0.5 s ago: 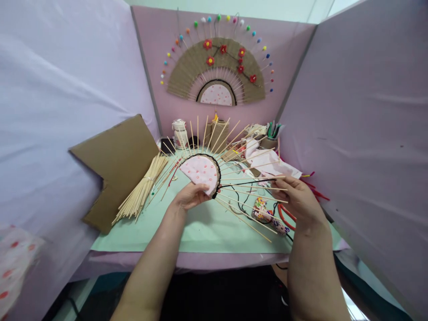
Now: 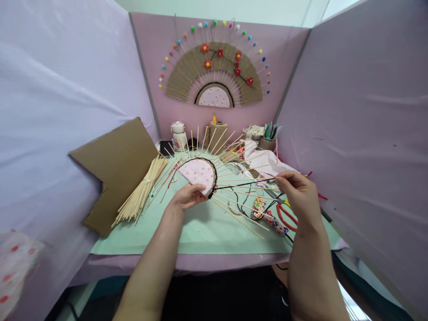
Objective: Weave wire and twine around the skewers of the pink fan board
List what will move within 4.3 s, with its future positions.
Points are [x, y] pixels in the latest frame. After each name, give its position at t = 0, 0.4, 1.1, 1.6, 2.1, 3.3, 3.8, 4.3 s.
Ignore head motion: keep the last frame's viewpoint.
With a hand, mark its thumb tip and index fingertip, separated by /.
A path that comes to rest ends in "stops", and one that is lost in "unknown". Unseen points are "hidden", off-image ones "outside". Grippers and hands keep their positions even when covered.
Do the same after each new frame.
pink fan board with skewers: [200, 174] [203, 175] [196, 174] [196, 174] [195, 174] [183, 166] [199, 165] [208, 165]
black twine: [255, 182] [255, 182] [245, 185] [247, 186] [246, 192] [234, 171] stops
left hand: [207, 188]/[211, 182] [206, 190]/[210, 183] [203, 188]/[207, 181] [198, 185]/[205, 178] [198, 186]/[202, 180] [203, 174]/[201, 167] [216, 171]/[213, 167] [189, 166]/[190, 163]

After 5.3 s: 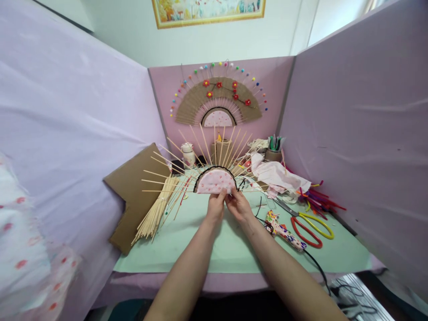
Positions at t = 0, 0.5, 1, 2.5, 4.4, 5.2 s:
pink fan board with skewers: [216, 180] [214, 182] [202, 175] [234, 196] [227, 195] [224, 192]
black twine: [243, 185] [243, 185] [243, 185] [254, 208] [249, 212] [252, 207]
left hand: [225, 188]/[223, 184] [228, 190]/[226, 187] [216, 183]/[213, 182] [235, 208]/[241, 207] [234, 213]/[237, 206] [231, 209]/[235, 202]
right hand: [231, 186]/[232, 188] [227, 188]/[229, 191] [222, 211]/[223, 208] [254, 190]/[257, 195] [256, 199]/[264, 204] [273, 199]/[282, 207]

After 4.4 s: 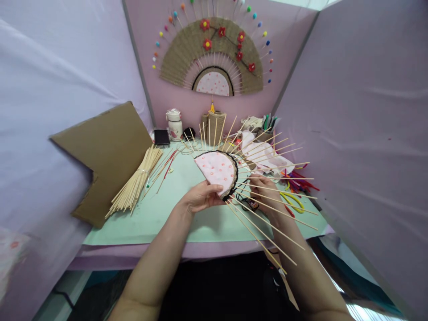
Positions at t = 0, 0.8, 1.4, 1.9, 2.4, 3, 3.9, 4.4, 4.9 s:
pink fan board with skewers: [219, 170] [216, 168] [212, 167] [211, 167] [210, 164] [209, 163] [215, 167] [221, 173] [220, 173]
black twine: [243, 189] [249, 184] [266, 189] [265, 188] [267, 185] [278, 183] [257, 178] [249, 200] [249, 190]
left hand: [224, 189]/[227, 183] [221, 186]/[225, 179] [218, 184]/[222, 178] [217, 183]/[221, 177] [215, 181]/[219, 175] [214, 180]/[217, 175] [214, 184]/[220, 178] [220, 190]/[230, 187] [221, 193]/[231, 186]
right hand: [247, 177]/[253, 181] [266, 177]/[271, 185] [302, 190]/[304, 187] [299, 189]/[301, 186] [296, 189]/[302, 189] [316, 186]/[322, 184] [280, 174]/[280, 173] [241, 163]/[242, 163] [251, 166]/[252, 167]

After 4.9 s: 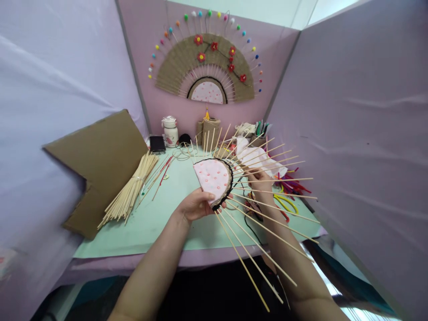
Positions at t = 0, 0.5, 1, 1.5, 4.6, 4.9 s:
black twine: [244, 194] [246, 184] [245, 186] [248, 185] [282, 231] [287, 236]
left hand: [216, 199]/[226, 191] [216, 198]/[224, 191] [216, 199]/[225, 191] [216, 195]/[224, 187] [225, 198]/[227, 190] [227, 199]/[232, 193]
right hand: [245, 171]/[246, 172] [258, 173]/[260, 173] [255, 175]/[257, 175] [271, 175]/[273, 175] [230, 179]/[232, 181] [231, 179]/[232, 181]

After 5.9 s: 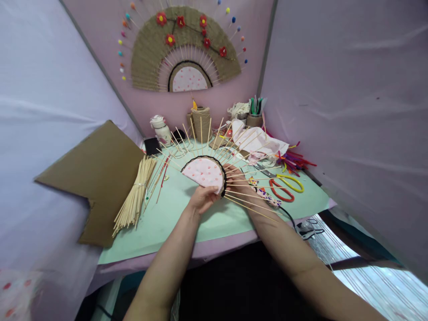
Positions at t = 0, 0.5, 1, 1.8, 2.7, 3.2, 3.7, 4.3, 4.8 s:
black twine: hidden hidden hidden hidden [246, 200] [246, 202] [241, 189] [248, 168] [252, 167]
left hand: [220, 188]/[220, 175] [219, 187]/[218, 178] [219, 188]/[221, 180] [217, 189]/[219, 176] [216, 189]/[218, 171] [216, 191]/[219, 170] [215, 190]/[219, 172] [210, 185]/[214, 170] [211, 187]/[216, 172]
right hand: [221, 172]/[224, 168] [221, 170]/[222, 168] [222, 170]/[223, 169] [222, 172]/[225, 170] [227, 170]/[229, 170] [228, 170]/[230, 171] [234, 172]/[241, 173] [275, 156]/[279, 153] [284, 149]/[293, 146]

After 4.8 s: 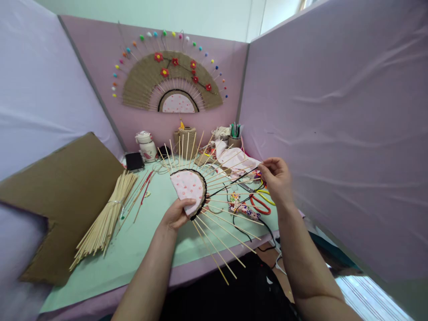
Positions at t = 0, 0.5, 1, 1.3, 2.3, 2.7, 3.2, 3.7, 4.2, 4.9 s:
pink fan board with skewers: [190, 188] [188, 191] [184, 194] [186, 193] [185, 192] [188, 195] [189, 198] [184, 196] stops
black twine: [234, 181] [219, 197] [216, 195] [216, 189] [232, 179] [234, 183] [213, 190] [215, 200] [215, 207] [214, 207]
left hand: [196, 202]/[201, 187] [190, 208]/[201, 193] [186, 207]/[196, 188] [188, 208]/[194, 187] [189, 205]/[198, 187] [189, 207]/[201, 189] [188, 212]/[202, 191] [184, 204]/[197, 188] [187, 206]/[197, 188] [188, 206]/[199, 191]
right hand: [259, 166]/[265, 164] [210, 167]/[214, 166] [206, 172]/[209, 171] [213, 172]/[218, 172] [259, 166]/[263, 162] [259, 163]/[265, 159] [203, 163]/[206, 163] [202, 175]/[202, 173] [200, 190]/[202, 185] [201, 189]/[204, 187]

